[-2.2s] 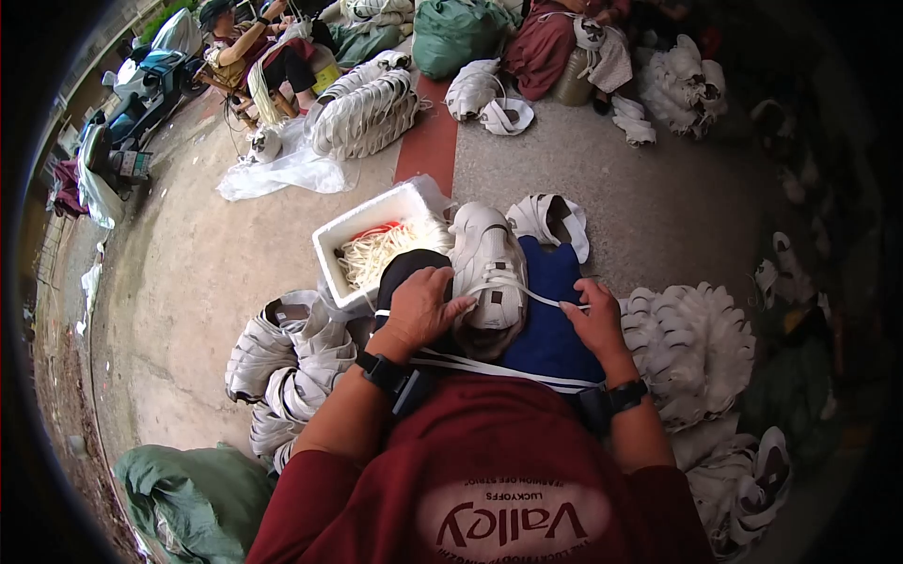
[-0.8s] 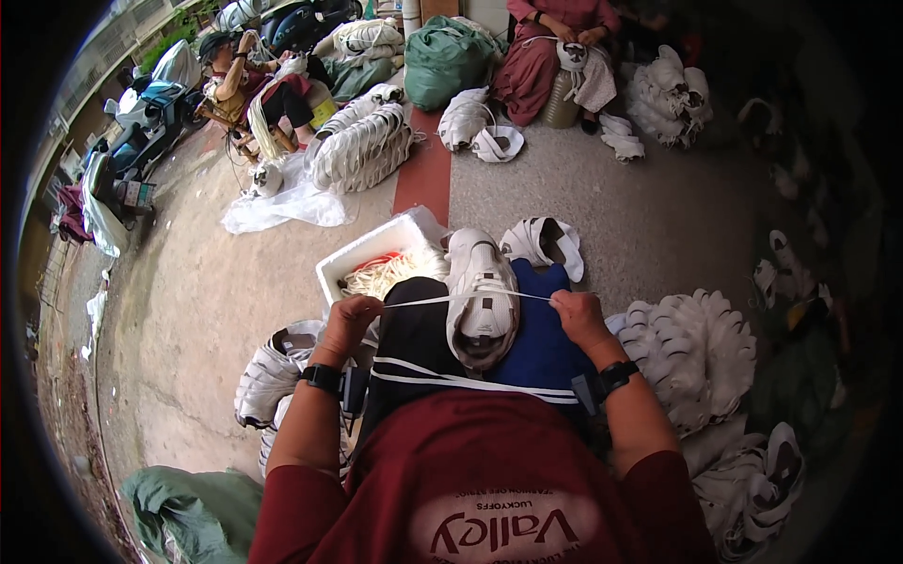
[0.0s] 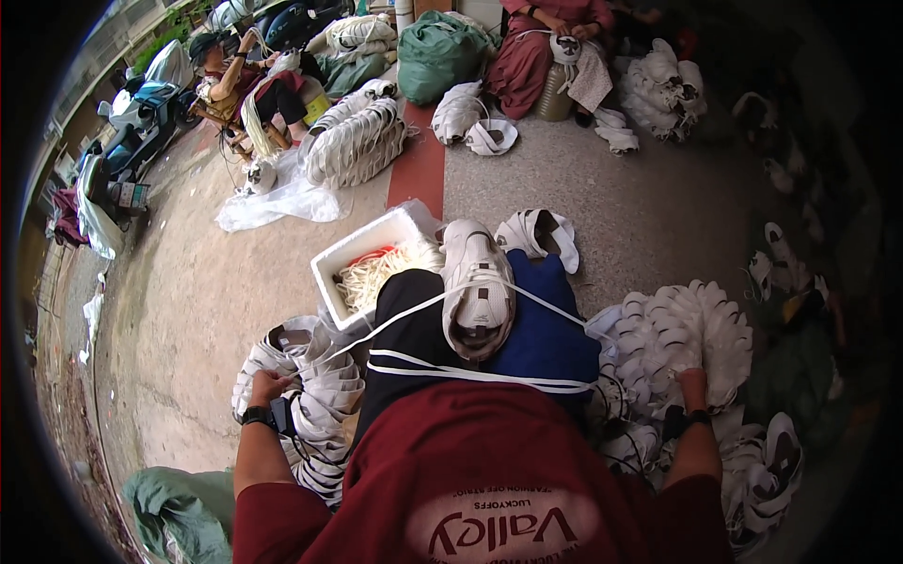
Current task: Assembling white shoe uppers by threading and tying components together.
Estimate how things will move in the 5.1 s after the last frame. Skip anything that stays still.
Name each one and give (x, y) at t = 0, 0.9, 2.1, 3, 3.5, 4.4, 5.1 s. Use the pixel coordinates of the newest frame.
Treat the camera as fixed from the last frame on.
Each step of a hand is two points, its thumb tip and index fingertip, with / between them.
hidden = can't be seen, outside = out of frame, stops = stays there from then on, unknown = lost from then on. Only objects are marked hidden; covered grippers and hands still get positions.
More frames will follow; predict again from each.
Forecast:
white shoe upper: (477, 289) (477, 289) (477, 289) (462, 267) (459, 278) (471, 271) (466, 267)
white shoelace: (478, 281) (478, 277) (471, 288) (500, 281) (474, 282) stops
left hand: (290, 379)/(283, 386) (460, 290)/(456, 294) (350, 297)/(349, 304) (486, 299)/(478, 300) (439, 299)/(433, 304) (460, 285)/(456, 282) (468, 296)/(457, 296)
right hand: (679, 375)/(683, 378) (505, 273)/(509, 278) (506, 286)/(517, 289) (494, 294)/(491, 288) (453, 302)/(456, 307) (490, 292)/(476, 285) (477, 289)/(473, 284)

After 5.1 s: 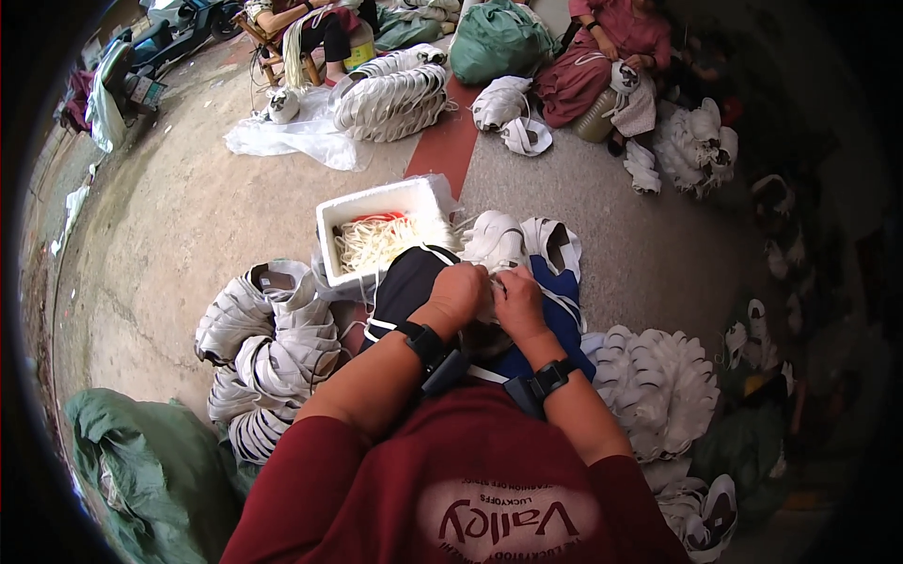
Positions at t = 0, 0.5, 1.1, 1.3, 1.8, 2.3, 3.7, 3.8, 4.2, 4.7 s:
white shoe upper: (494, 259) (502, 279) (499, 269) (499, 270) (500, 275) (498, 276) (499, 280) (499, 282) (507, 282) (496, 289)
white shoelace: (497, 276) (514, 289) (505, 280) (506, 281) (506, 276) (505, 276) (520, 286) (528, 290) stops
left hand: (487, 289)/(476, 285) (491, 290)/(493, 281) (497, 295)/(494, 292) (494, 302)/(493, 300) (489, 300)/(486, 296) (490, 301)/(486, 298) (486, 299)/(488, 294) (484, 298)/(487, 292) (501, 295)/(505, 288) (535, 258)/(529, 262)
right hand: (500, 285)/(498, 279) (555, 307)/(557, 308) (516, 302)/(514, 296) (517, 296)/(515, 290) (518, 308)/(519, 293) (519, 296)/(520, 290) (543, 301)/(543, 301) (564, 308)/(563, 302) (555, 320)/(553, 305) (563, 315)/(561, 306)

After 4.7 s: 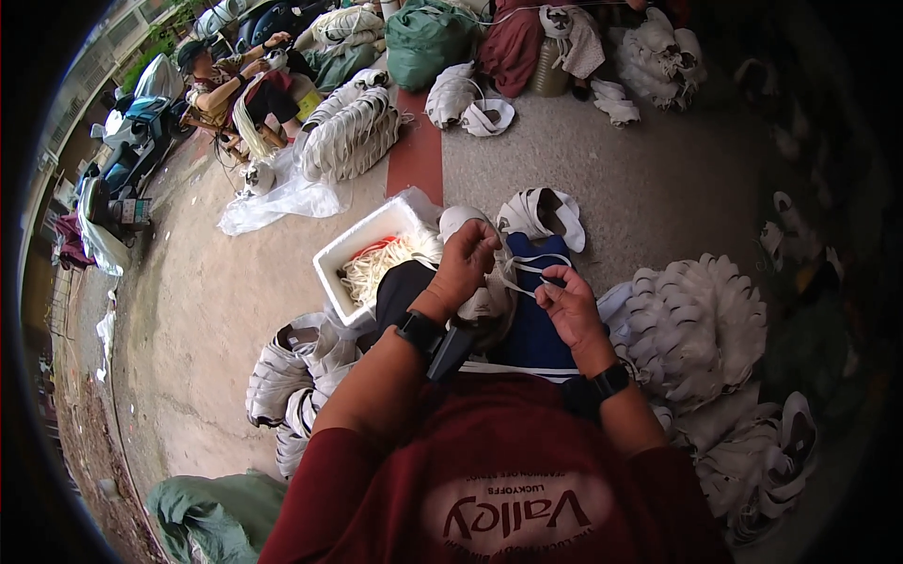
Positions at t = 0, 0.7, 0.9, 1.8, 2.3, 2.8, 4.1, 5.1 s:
white shoe upper: (485, 288) (485, 288) (485, 288) (479, 273) (478, 274) (480, 274) (479, 261) (483, 277)
white shoelace: (508, 274) (484, 271) (481, 272) (478, 267) (474, 270) (474, 269) (488, 266) (481, 279)
left hand: (495, 239)/(492, 244) (414, 239)/(419, 245) (414, 241)/(417, 250) (418, 250)/(420, 257) (417, 251)/(420, 257) (419, 253)/(421, 259) (477, 293)/(476, 284) (275, 292)/(280, 300)
right hand: (549, 284)/(546, 276) (528, 287)/(525, 278) (525, 292)/(517, 276) (503, 285)/(508, 283) (503, 280)/(509, 274) (504, 282)/(509, 279) (499, 286)/(500, 280) (662, 284)/(662, 277)

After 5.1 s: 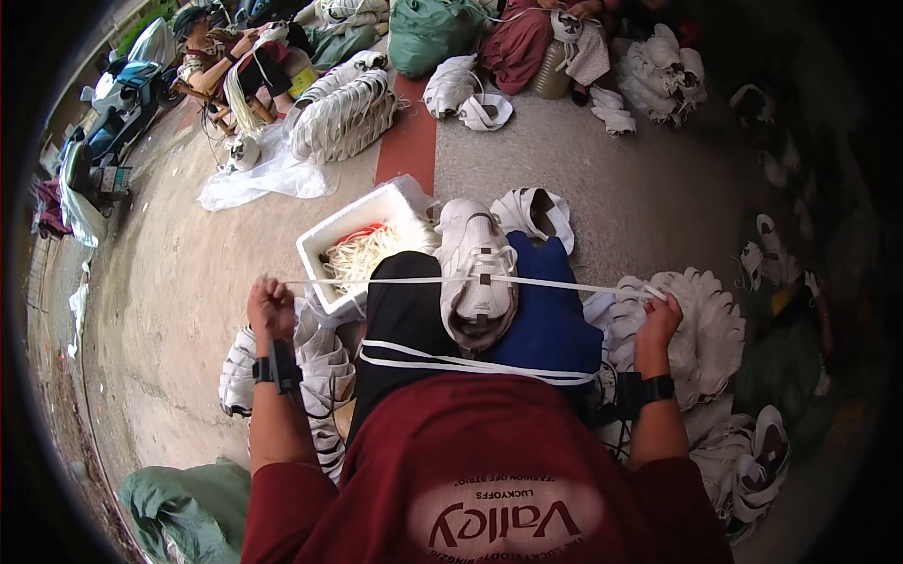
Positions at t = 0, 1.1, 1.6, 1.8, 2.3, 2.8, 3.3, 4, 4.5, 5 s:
left hand: (259, 275)/(263, 284) (470, 269)/(469, 269) (462, 265)/(448, 272) (447, 267)/(438, 264) (461, 296)/(450, 273) (455, 285)/(453, 269) (470, 277)/(471, 275) (478, 272)/(471, 269) (468, 280)/(456, 278) (468, 274)/(463, 266)
right hand: (654, 294)/(654, 288) (510, 247)/(512, 257) (509, 259)/(513, 265) (532, 271)/(536, 266) (519, 293)/(530, 277) (502, 289)/(505, 275) (504, 286)/(506, 276) (504, 264)/(509, 275) (509, 267)/(513, 258) (502, 280)/(501, 273)

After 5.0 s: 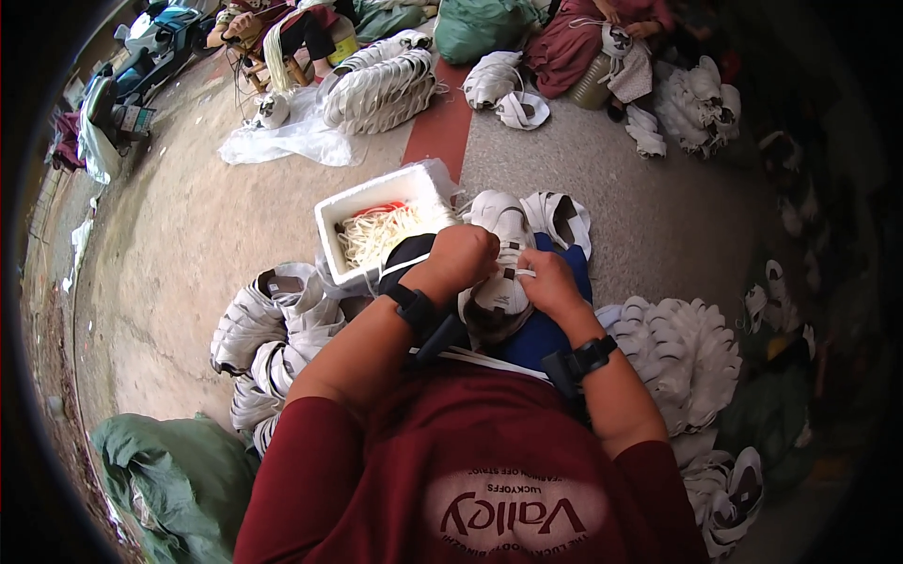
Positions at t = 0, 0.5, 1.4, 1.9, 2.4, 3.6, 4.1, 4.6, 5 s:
left hand: (491, 266)/(487, 258) (471, 294)/(471, 290) (461, 293)/(472, 285) (473, 274)/(474, 269) (452, 274)/(446, 274) (347, 285)/(344, 297) (471, 276)/(463, 281) (470, 275)/(462, 279) (502, 283)/(501, 278)
right hand: (523, 278)/(523, 270) (520, 278)/(521, 272) (533, 254)/(537, 254) (539, 277)/(534, 269) (545, 284)/(546, 286) (614, 351)/(614, 354) (532, 276)/(535, 280) (524, 271)/(533, 277) (520, 284)/(523, 279)

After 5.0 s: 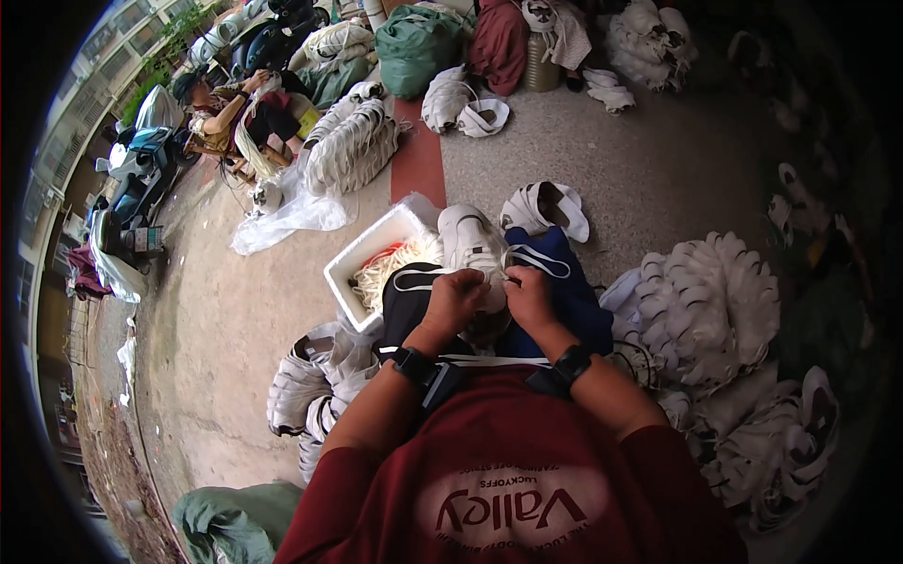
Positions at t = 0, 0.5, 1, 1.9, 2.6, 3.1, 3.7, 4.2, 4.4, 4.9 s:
left hand: (483, 287)/(481, 283) (453, 307)/(451, 308) (455, 280)/(452, 278) (468, 286)/(462, 283) (488, 299)/(481, 291) (377, 311)/(375, 313) (359, 333)/(355, 333) (434, 308)/(436, 317) (474, 302)/(479, 307) (491, 299)/(488, 306)
right hand: (504, 282)/(506, 276) (504, 284)/(504, 280) (479, 293)/(475, 281) (482, 290)/(473, 278) (529, 253)/(526, 256) (559, 293)/(564, 289) (625, 278)/(629, 279) (530, 279)/(535, 284) (513, 280)/(520, 288) (506, 283)/(516, 288)

